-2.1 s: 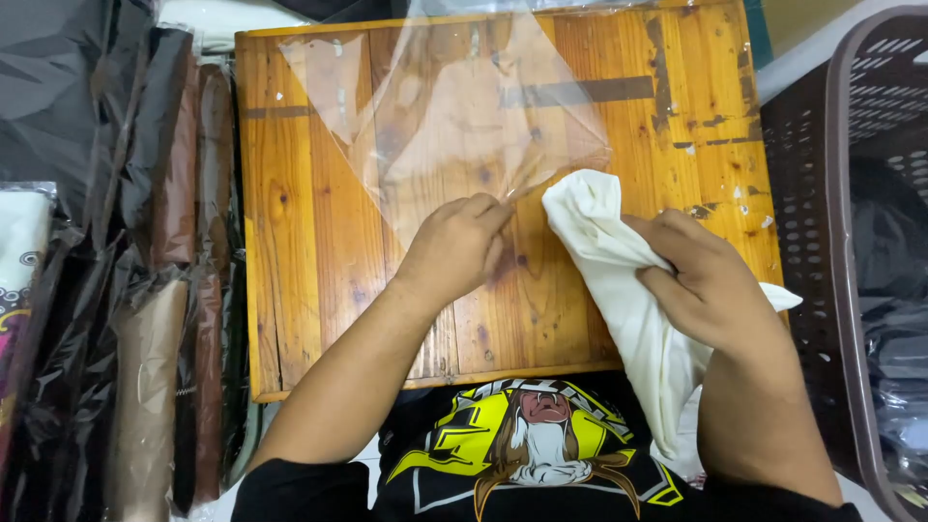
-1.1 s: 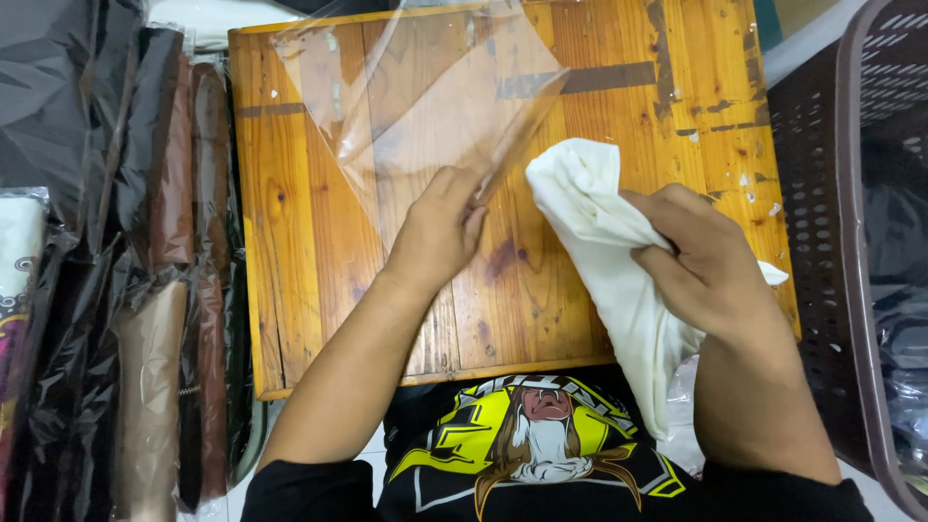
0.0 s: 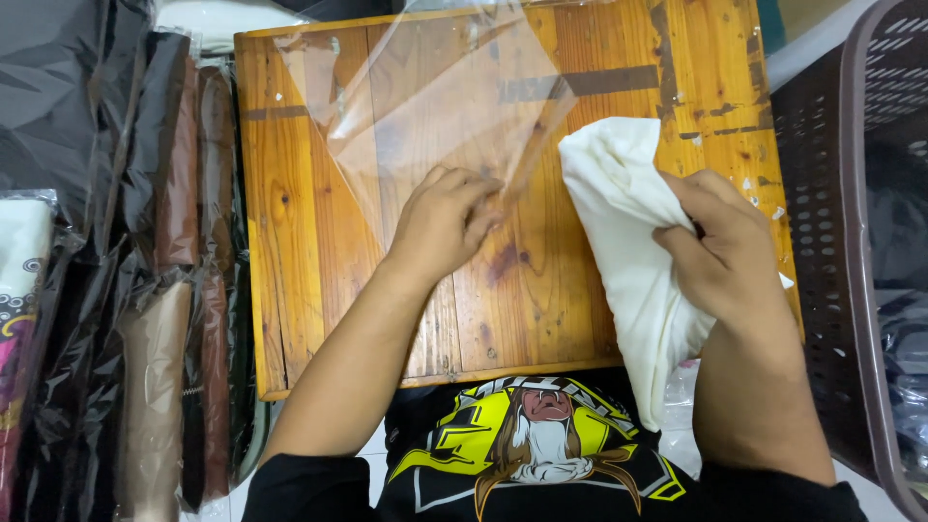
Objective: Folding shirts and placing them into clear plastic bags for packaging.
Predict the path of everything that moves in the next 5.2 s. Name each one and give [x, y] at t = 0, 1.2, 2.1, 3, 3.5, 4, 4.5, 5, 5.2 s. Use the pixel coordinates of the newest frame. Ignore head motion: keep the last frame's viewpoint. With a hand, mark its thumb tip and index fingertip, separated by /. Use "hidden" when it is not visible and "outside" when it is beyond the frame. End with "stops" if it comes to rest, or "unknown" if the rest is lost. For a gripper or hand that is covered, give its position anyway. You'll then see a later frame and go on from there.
white folded T-shirt: [645, 261] [690, 240] [665, 242] [661, 243] [589, 258] [550, 261] [522, 253] [498, 231] [493, 216]
clear plastic bag: [432, 116] hidden [478, 85] [475, 93] [462, 76] [442, 78] [441, 82] [424, 81] [425, 80]
right hand: [666, 229]/[648, 174] [717, 209]/[731, 158] [679, 205]/[686, 157] [679, 211]/[682, 166] [600, 225]/[584, 190] [559, 217]/[546, 175] [514, 204]/[505, 152] [488, 169]/[473, 129] [490, 159]/[500, 143]

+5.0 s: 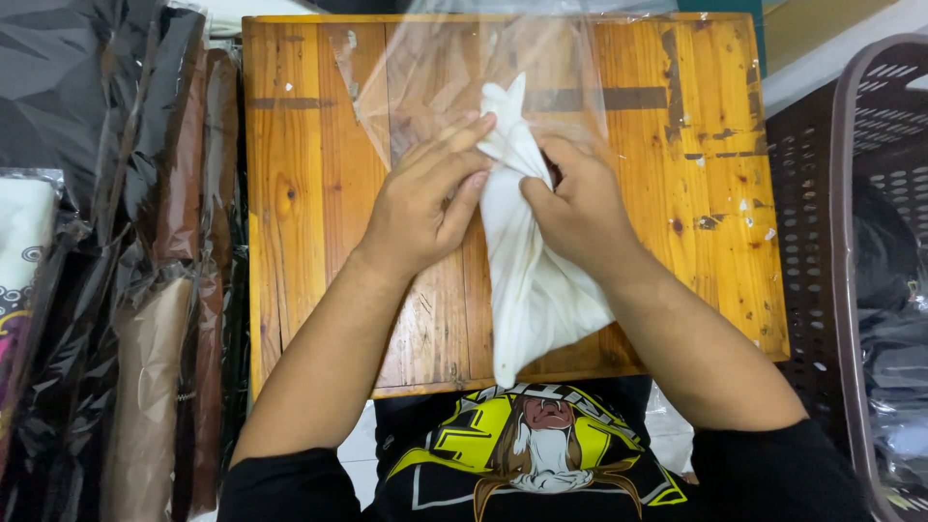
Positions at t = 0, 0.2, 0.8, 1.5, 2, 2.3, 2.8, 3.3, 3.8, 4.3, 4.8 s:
white folded T-shirt: [532, 239] [523, 224] [504, 209] [510, 208] [514, 208] [516, 210] [532, 203] [539, 209] [542, 243] [546, 266] [549, 280]
clear plastic bag: [476, 84] [474, 84] [469, 92] [484, 113] [488, 123] [494, 127] [520, 137] [537, 153] [539, 170] [546, 207] [551, 256]
left hand: [483, 171]/[492, 170] [495, 181]/[500, 181] [497, 186]/[501, 184] [512, 219]/[467, 145] [442, 166]/[372, 118] [464, 171]/[360, 101] [438, 151]/[391, 90] [490, 168]/[436, 129] [496, 209]/[459, 181] [492, 269]/[449, 231] [489, 358]/[450, 303]
right hand: [521, 177]/[508, 136] [518, 167]/[528, 152] [543, 145]/[552, 175] [561, 195]/[579, 154] [625, 183]/[630, 198] [608, 92]/[613, 88] [604, 134]/[599, 121] [622, 164]/[637, 126] [613, 202]/[621, 154] [626, 263]/[629, 207] [631, 337]/[632, 270]

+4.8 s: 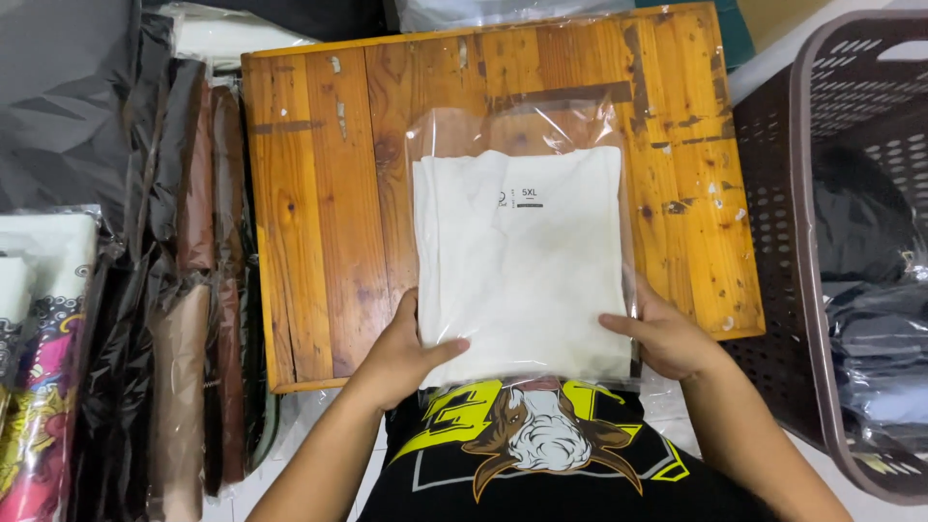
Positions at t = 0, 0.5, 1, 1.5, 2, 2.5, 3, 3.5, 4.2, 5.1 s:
white folded T-shirt: [522, 268] [506, 189] [504, 190] [503, 190] [491, 150] [491, 140] [498, 143] [497, 142] [499, 149] [554, 270]
clear plastic bag: [522, 246] [506, 182] [503, 179] [501, 183] [493, 166] [494, 160] [501, 165] [500, 164] [503, 170] [555, 254]
left hand: [463, 340]/[433, 294] [461, 305]/[401, 224] [461, 296]/[415, 228] [454, 303]/[437, 244] [453, 301]/[448, 250] [451, 300]/[453, 254] [445, 328]/[424, 271] [407, 228]/[402, 217] [414, 276]/[426, 258] [320, 249]/[337, 240]
right hand: [602, 317]/[605, 255] [606, 246]/[647, 193] [563, 285]/[602, 258] [485, 293]/[477, 243] [470, 262]/[458, 214] [491, 234]/[481, 190] [545, 329]/[549, 265] [620, 189]/[624, 176] [624, 239]/[616, 226] [809, 208]/[798, 203]

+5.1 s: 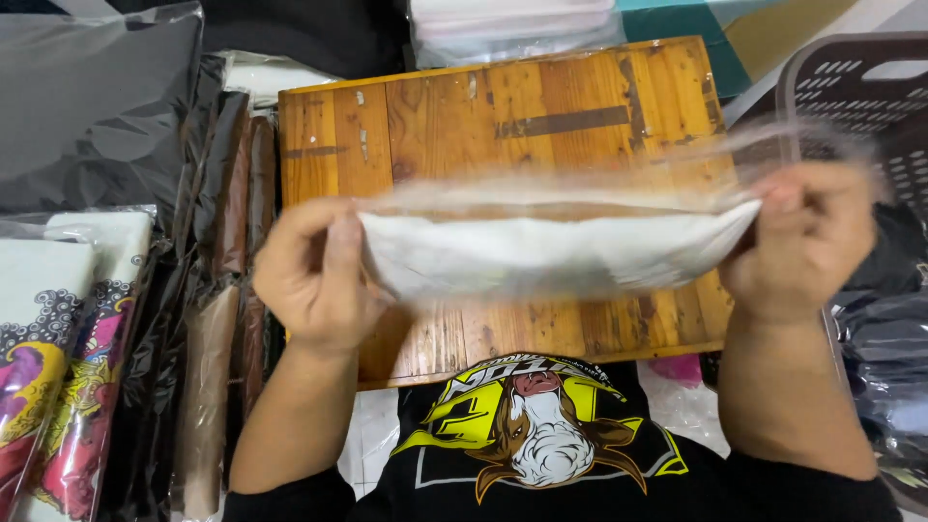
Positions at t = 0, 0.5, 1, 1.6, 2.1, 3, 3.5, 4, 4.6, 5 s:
white folded T-shirt: [551, 249] [518, 240] [513, 247] [504, 237] [507, 239] [502, 237] [502, 235] [505, 234] [516, 237] [518, 235]
clear plastic bag: [551, 235] [517, 221] [512, 227] [502, 218] [505, 220] [500, 219] [501, 216] [503, 214] [515, 216] [517, 215]
left hand: [345, 224]/[359, 220] [403, 146]/[414, 148] [397, 115]/[402, 104] [414, 106]/[415, 91] [420, 110]/[417, 93] [415, 108]/[417, 92] [416, 104]/[416, 90] [403, 103]/[395, 81] [405, 101]/[397, 84] [401, 106]/[394, 95]
right hand: [784, 192]/[777, 191] [601, 112]/[600, 124] [502, 99]/[500, 97] [418, 97]/[415, 87] [423, 91]/[429, 89] [429, 77]/[428, 80] [418, 89]/[422, 92] [536, 17]/[524, 22] outside [680, 86]/[689, 91]

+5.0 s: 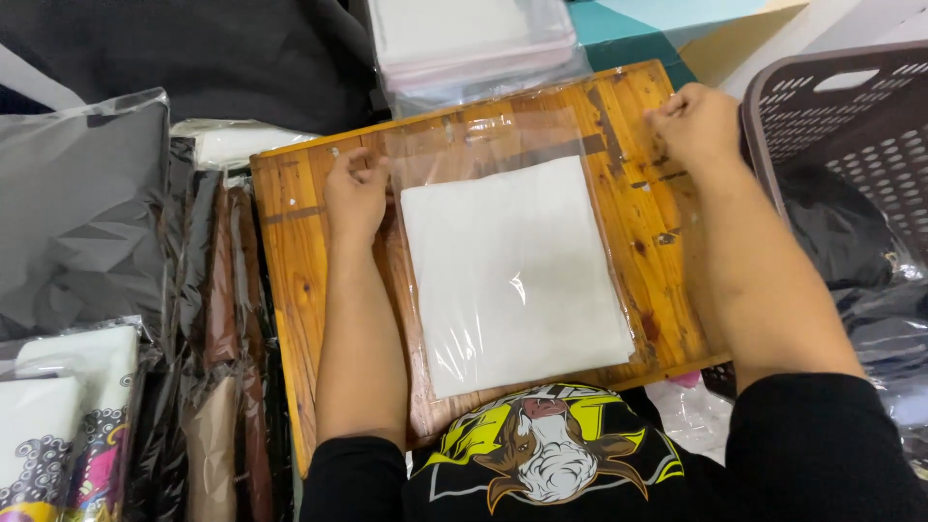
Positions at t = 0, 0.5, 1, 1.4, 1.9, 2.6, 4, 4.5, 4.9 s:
left hand: [382, 162]/[373, 152] [392, 185]/[378, 165] [395, 184]/[383, 166] [393, 181]/[391, 173] [400, 184]/[400, 168] [401, 194]/[406, 183] [409, 214]/[405, 184] [406, 217]/[404, 184] [393, 211]/[384, 164]
right hand: [652, 114]/[661, 118] [581, 142]/[588, 128] [578, 151]/[582, 142] [579, 144]/[582, 138] [581, 149]/[577, 135] [590, 166]/[589, 153] [590, 181]/[588, 158] [590, 180]/[589, 153] [614, 180]/[620, 144]

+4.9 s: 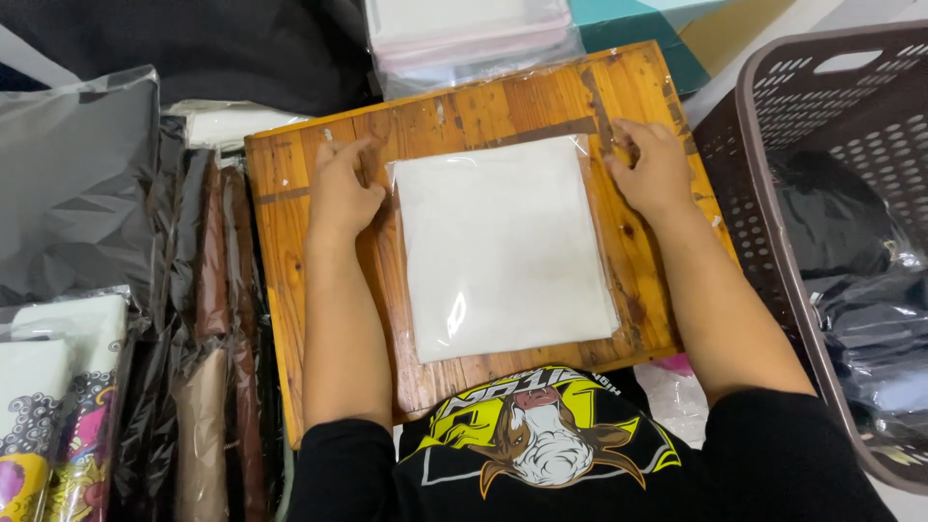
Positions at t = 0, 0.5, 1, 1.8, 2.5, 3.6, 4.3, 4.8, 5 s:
white folded T-shirt: [503, 248] [505, 250] [507, 250] [493, 257] [492, 231] stops
clear plastic bag: [503, 248] [505, 250] [507, 250] [493, 254] [492, 229] stops
left hand: [381, 189]/[372, 142] [490, 219]/[477, 174] [486, 228]/[460, 184] [463, 238]/[441, 198] [474, 183]/[455, 157] [477, 188]/[458, 161] [478, 191]/[456, 159] [374, 275]/[389, 238] [386, 283]/[407, 247]
right hand: [605, 160]/[611, 123] [511, 210]/[511, 162] [523, 200]/[542, 136] [479, 287]/[489, 232] [469, 212]/[481, 168] [471, 238]/[481, 174] [481, 237]/[486, 170] [603, 271]/[568, 244] [595, 259]/[569, 238]

